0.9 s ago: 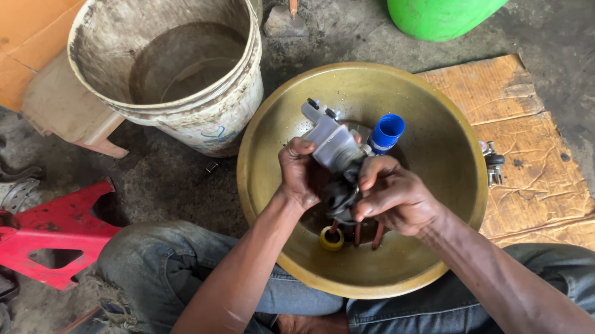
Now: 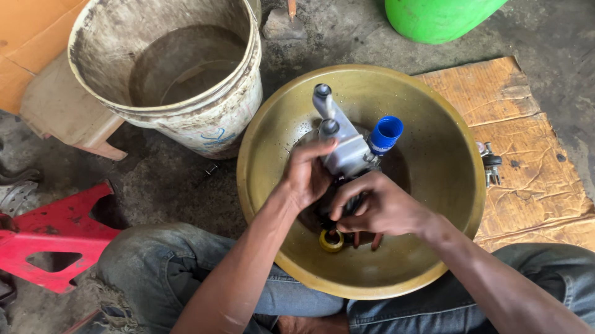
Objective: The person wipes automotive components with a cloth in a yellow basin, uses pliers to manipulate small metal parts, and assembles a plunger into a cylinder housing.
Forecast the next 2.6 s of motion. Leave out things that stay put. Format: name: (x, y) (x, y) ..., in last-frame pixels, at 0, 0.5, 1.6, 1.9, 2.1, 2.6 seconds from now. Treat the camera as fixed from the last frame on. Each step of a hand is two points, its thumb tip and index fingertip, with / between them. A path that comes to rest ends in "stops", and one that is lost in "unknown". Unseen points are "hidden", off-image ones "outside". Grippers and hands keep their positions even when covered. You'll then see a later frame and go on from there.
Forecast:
black cloth: (335, 202) (343, 215) (367, 199) (359, 208) (353, 212) (352, 217)
left hand: (334, 140)/(349, 131) (325, 130)/(337, 131) (322, 135)/(330, 134) (328, 143)/(337, 136) (326, 145)/(333, 136) (334, 136)/(341, 136)
right hand: (343, 223)/(335, 214) (357, 204)/(345, 194) (374, 151)/(373, 128) (367, 200)/(352, 148) (375, 210)/(361, 178) (363, 208)/(364, 201)

